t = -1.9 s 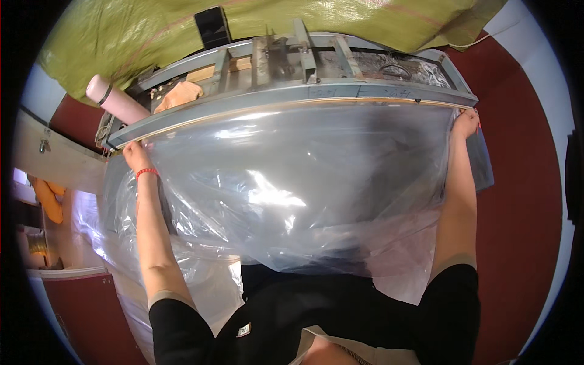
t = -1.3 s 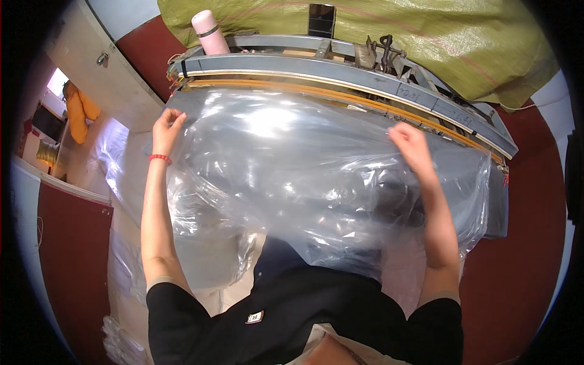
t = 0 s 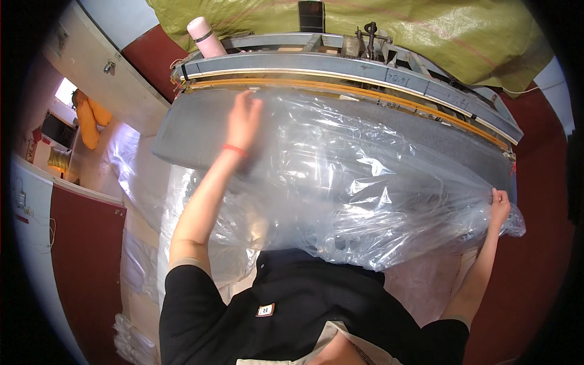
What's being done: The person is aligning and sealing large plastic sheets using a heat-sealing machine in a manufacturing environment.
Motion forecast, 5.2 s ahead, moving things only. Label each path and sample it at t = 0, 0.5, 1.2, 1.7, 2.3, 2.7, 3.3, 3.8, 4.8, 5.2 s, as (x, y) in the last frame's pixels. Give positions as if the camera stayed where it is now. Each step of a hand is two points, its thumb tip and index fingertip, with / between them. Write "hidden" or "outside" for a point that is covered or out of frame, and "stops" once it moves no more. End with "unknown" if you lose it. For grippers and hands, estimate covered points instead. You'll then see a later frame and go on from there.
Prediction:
large clear plastic sheet: (342, 182) (333, 185) (354, 195) (357, 196) (358, 192) (367, 183) (356, 165) (351, 165) (321, 201) (289, 201)
left hand: (258, 103)/(249, 93) (231, 131)/(226, 121) (297, 151)/(293, 120) (296, 160)/(293, 131) (288, 110)/(281, 104) (266, 89)/(264, 91) (229, 80)/(230, 85) (215, 86)/(223, 90) (303, 159)/(292, 154) (147, 173)/(146, 171)
right hand: (497, 189)/(499, 195) (498, 193)/(500, 198) (505, 209)/(506, 216) (505, 212)/(506, 218) (507, 217)/(506, 223) (517, 185)/(515, 189) (486, 134)/(486, 138) (497, 141)/(496, 143) (316, 111)/(313, 103) (489, 135)/(486, 136)

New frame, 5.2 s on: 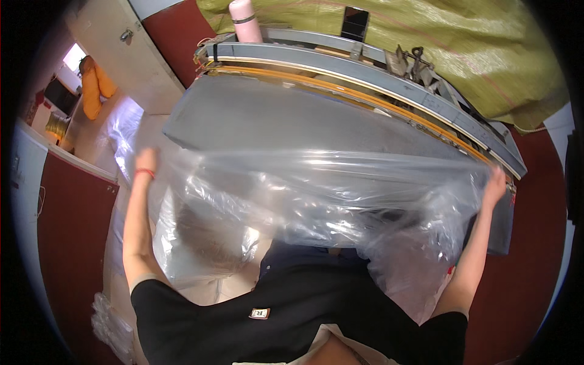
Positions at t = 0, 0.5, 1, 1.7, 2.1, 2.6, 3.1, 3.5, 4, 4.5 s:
large clear plastic sheet: (315, 205) (309, 168) (278, 181) (239, 201) (212, 226) (257, 176) (274, 180) (374, 198) (413, 208) (411, 209)
left hand: (157, 154)/(156, 151) (215, 100)/(201, 87) (155, 104)/(157, 100) (124, 179)/(124, 177) (157, 160)/(152, 160) (151, 181)/(157, 171) (183, 291)/(181, 281) (334, 181)/(343, 155) (439, 159)/(438, 161) (399, 166)/(397, 171)
right hand: (498, 168)/(495, 169) (508, 217)/(508, 223) (524, 209)/(526, 218) (422, 105)/(420, 102) (186, 218)/(172, 191) (424, 30)/(412, 14) (408, 151)/(406, 147) (433, 175)/(432, 167) (484, 187)/(481, 178) (476, 183)/(468, 184)

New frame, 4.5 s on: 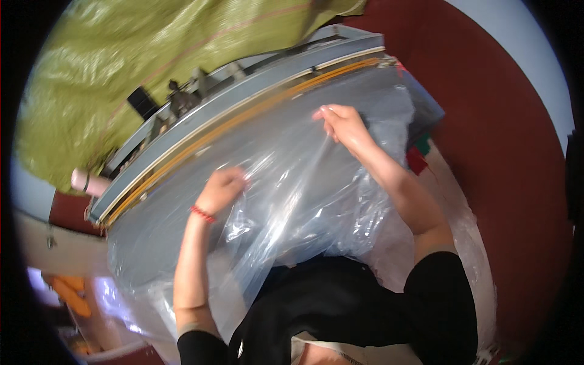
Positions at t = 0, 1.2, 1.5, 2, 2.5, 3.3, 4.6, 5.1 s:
large clear plastic sheet: (283, 201) (209, 233) (226, 230) (242, 229) (251, 235) (245, 199) (214, 241) (249, 232)
left hand: (240, 181)/(243, 186) (90, 260)/(84, 260) (132, 271)/(124, 270) (170, 239)/(158, 222) (155, 222)/(152, 221) (121, 206)/(125, 211) (133, 253)/(129, 252) (173, 253)/(157, 239)
right hand: (324, 112)/(319, 120) (404, 81)/(411, 82) (400, 81)/(408, 82) (412, 78)/(414, 79) (455, 78)/(448, 75) (361, 61)/(365, 65) (257, 119)/(259, 120) (397, 94)/(401, 98)

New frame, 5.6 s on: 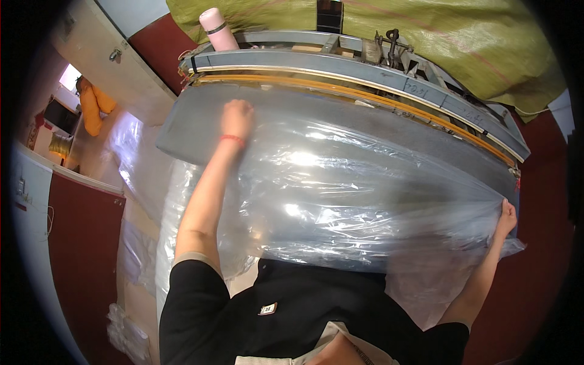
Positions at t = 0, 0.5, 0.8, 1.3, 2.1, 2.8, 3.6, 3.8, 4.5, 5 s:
large clear plastic sheet: (347, 196) (361, 181) (367, 177) (355, 187) (336, 193) (354, 197) (343, 199) (351, 202) (293, 182) (351, 180)
left hand: (250, 109)/(246, 105) (237, 76)/(238, 79) (229, 77)/(233, 82) (223, 93)/(222, 91) (161, 163)/(163, 163) (348, 100)/(343, 88) (271, 240)/(278, 233) (241, 240)/(245, 236) (153, 86)/(144, 83) (177, 98)/(171, 95)
right hand: (507, 200)/(505, 203) (498, 154)/(497, 156) (501, 155)/(502, 158) (522, 200)/(531, 204) (467, 128)/(467, 130) (404, 112)/(398, 96) (459, 127)/(454, 125) (501, 186)/(501, 182) (525, 221)/(523, 226) (515, 206)/(518, 211)

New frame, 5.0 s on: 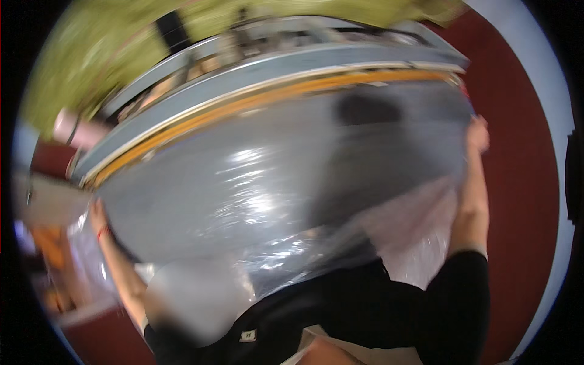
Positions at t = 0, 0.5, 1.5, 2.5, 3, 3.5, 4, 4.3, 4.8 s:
large clear plastic sheet: (287, 201) (353, 195) (300, 282) (274, 217) (292, 218) (313, 185) (316, 163) (308, 172) (299, 217)
left hand: (98, 200)/(93, 199) (377, 221)/(384, 208) (74, 293)/(72, 278) (156, 206)/(145, 188) (156, 173)/(150, 174) (114, 177)/(116, 179) (114, 163)/(117, 169) (111, 171)/(112, 173) (140, 187)/(140, 186)
right hand: (475, 118)/(480, 121) (474, 118)/(475, 123) (474, 116)/(476, 119) (482, 118)/(482, 120) (514, 148)/(510, 145) (465, 89)/(463, 90) (453, 79)/(455, 83) (461, 76)/(459, 79) (509, 120)/(512, 119)

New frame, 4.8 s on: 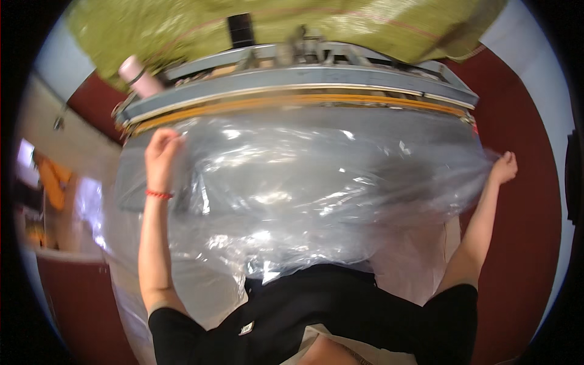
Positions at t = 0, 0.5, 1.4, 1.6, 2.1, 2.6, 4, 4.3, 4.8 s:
large clear plastic sheet: (306, 196) (266, 222) (286, 218) (280, 216) (248, 227) (264, 216) (317, 183) (327, 169) (321, 169)
left hand: (177, 139)/(178, 138) (182, 169)/(173, 155) (224, 245)/(230, 238) (128, 210)/(125, 198) (59, 204)/(60, 202) (160, 185)/(154, 168) (134, 134)/(136, 139) (140, 128)/(141, 131) (130, 138)/(131, 140)
right hand: (508, 152)/(512, 153) (232, 151)/(232, 141) (479, 135)/(478, 137) (477, 137)/(476, 139) (483, 151)/(484, 155) (489, 169)/(491, 174) (487, 134)/(486, 136) (467, 117)/(467, 121) (471, 116)/(471, 118)

